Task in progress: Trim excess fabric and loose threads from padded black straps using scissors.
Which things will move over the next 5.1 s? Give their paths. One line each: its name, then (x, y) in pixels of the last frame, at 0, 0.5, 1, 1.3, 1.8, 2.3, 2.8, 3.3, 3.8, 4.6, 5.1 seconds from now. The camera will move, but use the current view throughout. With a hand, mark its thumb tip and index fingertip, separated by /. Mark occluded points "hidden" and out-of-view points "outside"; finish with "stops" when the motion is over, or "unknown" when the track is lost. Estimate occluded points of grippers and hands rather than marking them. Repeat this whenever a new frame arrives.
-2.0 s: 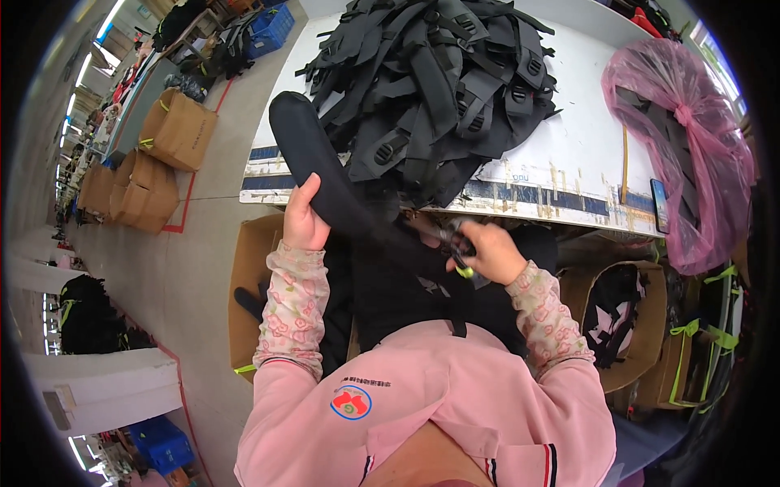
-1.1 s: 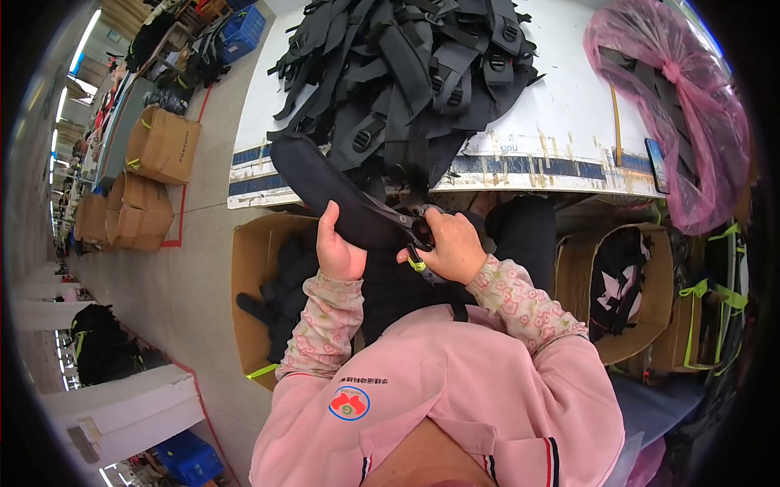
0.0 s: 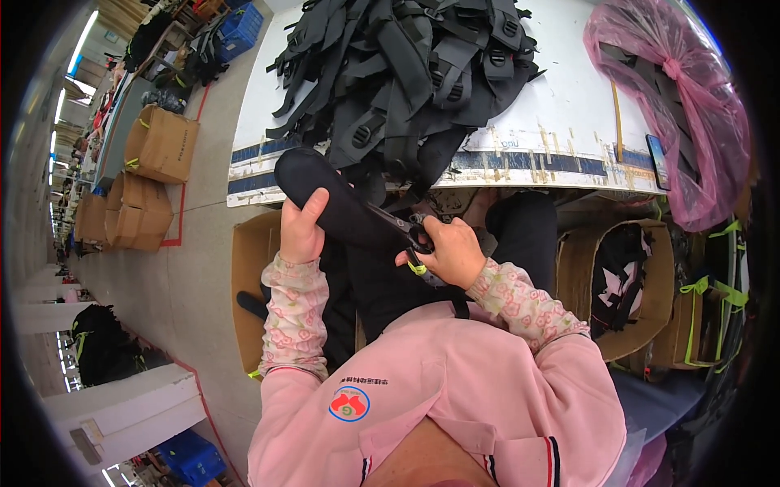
scissors with neon-green tape: (408, 229) (406, 225) (403, 224) (404, 225) (398, 223) (403, 224) (406, 225) (400, 183) (420, 173) (433, 158) (435, 149)
padded black strap: (345, 213) (347, 221) (352, 224) (353, 225) (361, 227) (357, 229) (365, 230) (378, 236) (384, 240) (398, 244) (403, 248)
left hand: (314, 191)/(324, 174) (311, 196)/(327, 187) (320, 204)/(331, 192) (322, 207)/(332, 196) (330, 211)/(340, 200) (325, 212)/(336, 202) (335, 216)/(343, 203) (360, 216)/(361, 198) (370, 218)/(374, 200) (394, 222)/(402, 209) (399, 227)/(406, 212)
right hand: (398, 265)/(432, 242) (398, 262)/(430, 234) (396, 261)/(427, 233) (398, 263)/(428, 237) (394, 253)/(423, 235) (394, 260)/(426, 237) (400, 252)/(429, 236) (414, 199)/(432, 177) (430, 192)/(454, 168) (454, 175)/(470, 141) (467, 156)/(470, 123)

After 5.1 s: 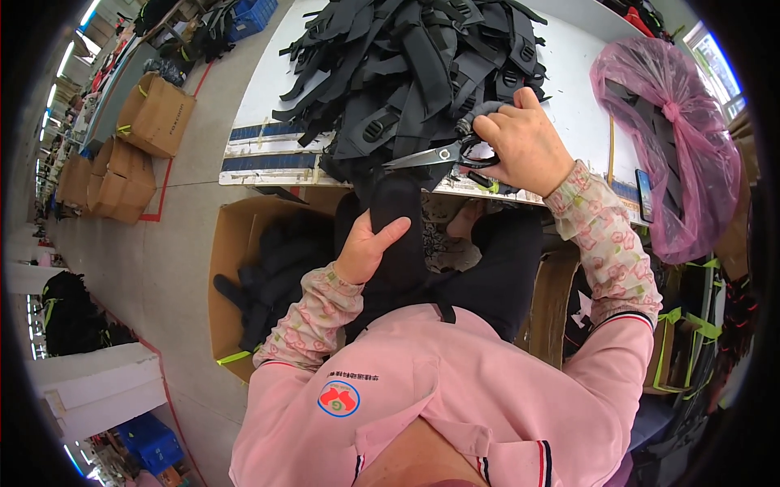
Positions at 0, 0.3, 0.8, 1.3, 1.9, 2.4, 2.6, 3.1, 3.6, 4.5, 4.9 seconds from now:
scissors with neon-green tape: (450, 153) (441, 158) (427, 196) (410, 204) (422, 197) (437, 187) (438, 186) (437, 163) (501, 65) (436, 176) (437, 178)
padded black strap: (403, 243) (407, 247) (385, 233) (382, 229) (384, 234) (390, 242) (394, 246) (397, 247) (349, 127) (295, 179) (298, 182)
left hand: (403, 222)/(410, 210) (411, 224)/(419, 210) (377, 209)/(382, 197) (371, 210)/(377, 192) (368, 213)/(376, 197) (380, 222)/(384, 202) (387, 225)/(392, 205) (397, 224)/(403, 205) (394, 236)/(405, 188) (329, 189)/(332, 170) (336, 194)/(338, 172)
right hand: (477, 164)/(487, 134) (477, 159)/(478, 128) (422, 228)/(445, 208) (398, 238)/(426, 215) (425, 226)/(444, 214) (442, 227)/(474, 201) (449, 219)/(475, 198) (452, 192)/(471, 168) (416, 100)/(425, 95) (435, 197)/(466, 180) (439, 200)/(466, 175)

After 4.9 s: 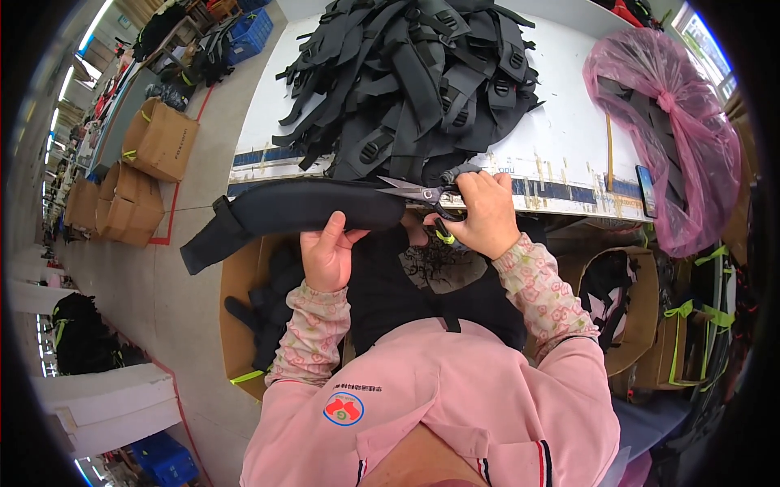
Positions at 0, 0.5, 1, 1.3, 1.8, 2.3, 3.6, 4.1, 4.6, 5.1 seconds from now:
scissors with neon-green tape: (434, 195) (435, 200) (426, 219) (426, 219) (480, 172) (457, 92) (449, 256) (438, 222) (395, 207) (386, 207)
padded black strap: (299, 207) (297, 205) (302, 211) (288, 222) (270, 236) hidden hidden hidden hidden hidden
padded black strap: (418, 88) (418, 88) (418, 88) (418, 88) (418, 88) (418, 88) (335, 205) (334, 220) (356, 232) (360, 237)
left hand: (336, 216)/(337, 196) (349, 220)/(352, 202) (338, 222)/(341, 204) unknown
right hand: (437, 216)/(461, 190) (435, 223)/(461, 203) (419, 253)/(446, 235) (423, 256)/(446, 236) (454, 181)/(474, 176) (433, 105)/(439, 102) (448, 285)/(442, 267) (423, 253)/(446, 229) (385, 250)/(422, 214) (383, 248)/(413, 215)

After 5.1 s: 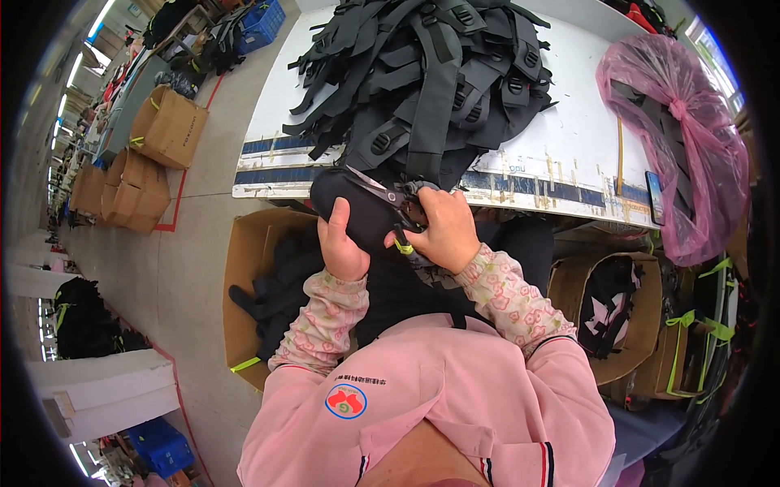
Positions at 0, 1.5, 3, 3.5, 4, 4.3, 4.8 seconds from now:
scissors with neon-green tape: (396, 200) (423, 187) (426, 148) (454, 91) (429, 191) (428, 190) (435, 191)
padded black strap: (369, 229) (388, 245) (395, 245) (322, 160) (294, 207) stops
left hand: (334, 203)/(344, 188) (363, 212)/(374, 198) (392, 210)/(398, 177) (361, 218)/(387, 165) (314, 199)/(310, 169) (324, 204)/(317, 173) (326, 206)/(320, 175)
right hand: (391, 241)/(423, 209) (438, 212)/(460, 184) (434, 192)/(437, 159) (390, 140)/(395, 140) (420, 221)/(452, 195) (421, 218)/(454, 197) (430, 219)/(464, 194)

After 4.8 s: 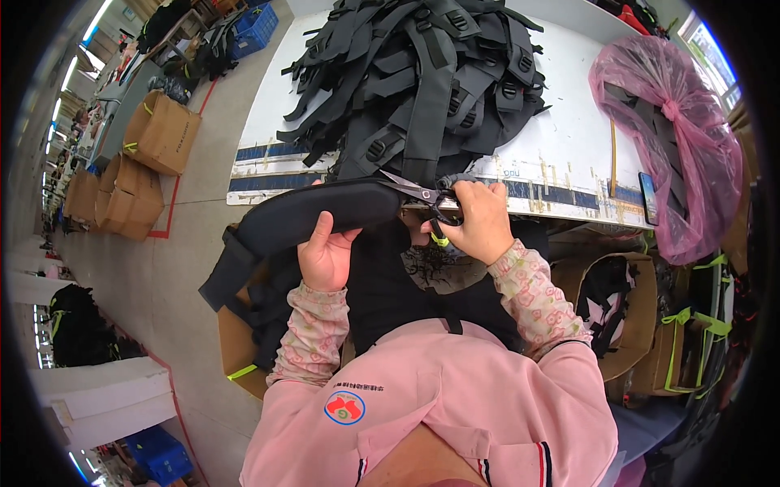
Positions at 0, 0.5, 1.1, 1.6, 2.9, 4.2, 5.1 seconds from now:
scissors with neon-green tape: (431, 197) (442, 199) (446, 202) (436, 213) (411, 188) (452, 245) (390, 201)
padded black strap: (433, 95) (433, 95) (433, 95) (433, 95) (395, 117) (336, 200) (360, 226)
left hand: (323, 214)/(317, 182) (328, 213)/(326, 182) (335, 217)/(334, 187) (337, 220)/(337, 191) (358, 181)/(371, 167) (277, 183)/(297, 165) (319, 194)/(337, 182)
right hand: (427, 225)/(460, 200) (441, 230)/(465, 203) (442, 231)/(467, 209) (440, 243)/(462, 221) (429, 210)/(433, 195) (447, 275)/(451, 258) (381, 245)/(417, 212)

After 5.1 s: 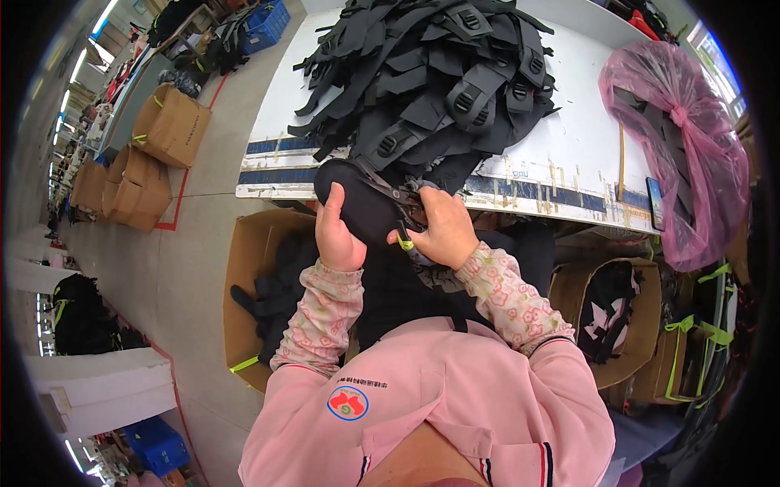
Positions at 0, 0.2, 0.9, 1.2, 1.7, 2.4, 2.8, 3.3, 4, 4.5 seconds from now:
scissors with neon-green tape: (399, 197) (401, 197) (407, 197) (417, 197) (428, 194) (439, 185) (435, 182) (440, 178) (448, 99) (435, 174)
padded black strap: (369, 219) (371, 220) (383, 228) (386, 234) (391, 241) (393, 247) (394, 252) (394, 257) (388, 187) (301, 188)
left hand: (329, 188)/(346, 176) (331, 188)/(350, 177) (351, 196)/(362, 178) (353, 197)/(364, 183) (360, 199)/(370, 185) (375, 209)/(386, 189) (382, 210)/(391, 192) (391, 215)/(401, 188) (316, 205)/(317, 172) (326, 190)/(335, 171)
right hand: (389, 240)/(425, 209) (393, 239)/(426, 209) (409, 230)/(431, 210) (419, 229)/(447, 211) (429, 229)/(458, 201) (455, 216)/(471, 193) (458, 210)/(474, 177) (470, 193)/(476, 161) (410, 140)/(422, 123) (405, 192)/(417, 195)

